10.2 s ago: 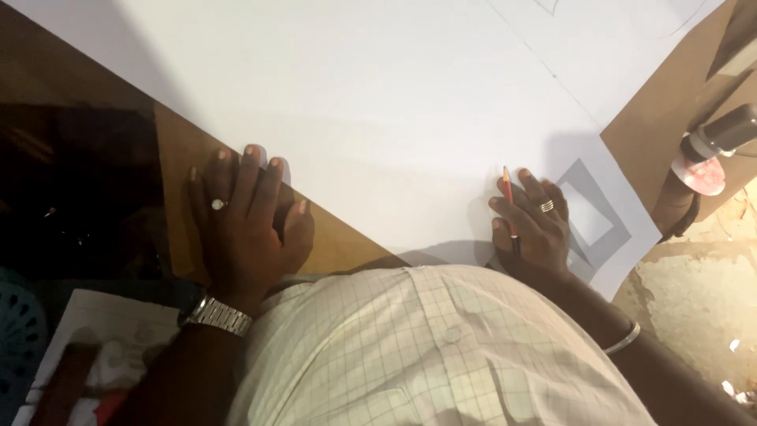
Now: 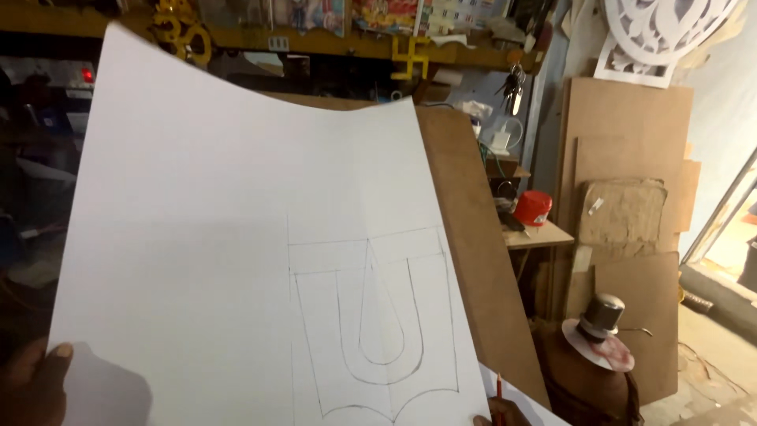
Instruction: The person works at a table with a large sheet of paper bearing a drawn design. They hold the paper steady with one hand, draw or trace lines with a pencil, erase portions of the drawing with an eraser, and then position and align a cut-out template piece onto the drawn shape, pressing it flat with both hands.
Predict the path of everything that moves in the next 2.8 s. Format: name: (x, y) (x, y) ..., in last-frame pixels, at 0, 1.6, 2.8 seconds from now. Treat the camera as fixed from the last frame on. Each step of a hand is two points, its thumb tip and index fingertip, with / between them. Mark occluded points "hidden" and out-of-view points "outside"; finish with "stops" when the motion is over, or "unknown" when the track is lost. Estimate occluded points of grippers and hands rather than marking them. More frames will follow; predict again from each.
large white paper sheet with drawn design: (260, 278) (311, 284) (311, 284)
red pencil: (499, 400) hidden (420, 386)
left hand: (66, 345)/(68, 364) outside outside

